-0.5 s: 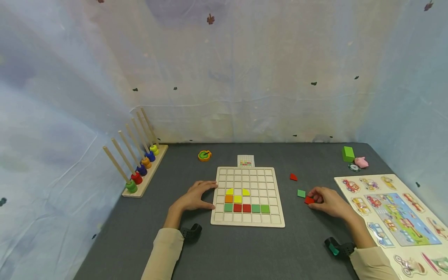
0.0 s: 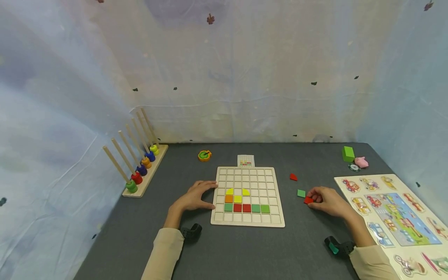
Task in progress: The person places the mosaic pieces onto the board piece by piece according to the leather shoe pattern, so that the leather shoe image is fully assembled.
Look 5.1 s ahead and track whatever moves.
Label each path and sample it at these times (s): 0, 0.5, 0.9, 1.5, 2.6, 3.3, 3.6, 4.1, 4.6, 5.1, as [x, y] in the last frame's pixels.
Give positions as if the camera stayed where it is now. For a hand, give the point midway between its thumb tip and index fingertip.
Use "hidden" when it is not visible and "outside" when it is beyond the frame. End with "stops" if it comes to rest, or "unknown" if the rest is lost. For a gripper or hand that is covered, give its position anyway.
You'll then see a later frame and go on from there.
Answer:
green square mosaic tile: [301, 193] [298, 191] [260, 198] [245, 200] stops
red square mosaic tile: [308, 201] [308, 202] [308, 202] [308, 202] [308, 202] [294, 195] [274, 197] [255, 199] stops
right hand: [306, 202] [294, 194] [257, 199] [244, 204] [297, 199] [290, 197] [270, 199] [252, 202] [252, 203] [274, 182]

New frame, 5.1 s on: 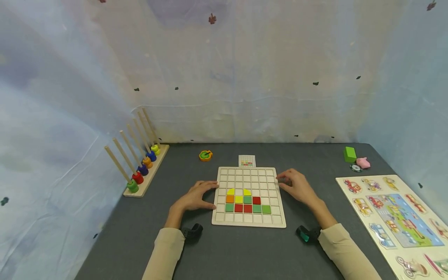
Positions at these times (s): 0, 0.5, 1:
red mosaic tile: [294, 177] [294, 177] [284, 182]
right hand: [276, 182] [293, 177] [282, 182]

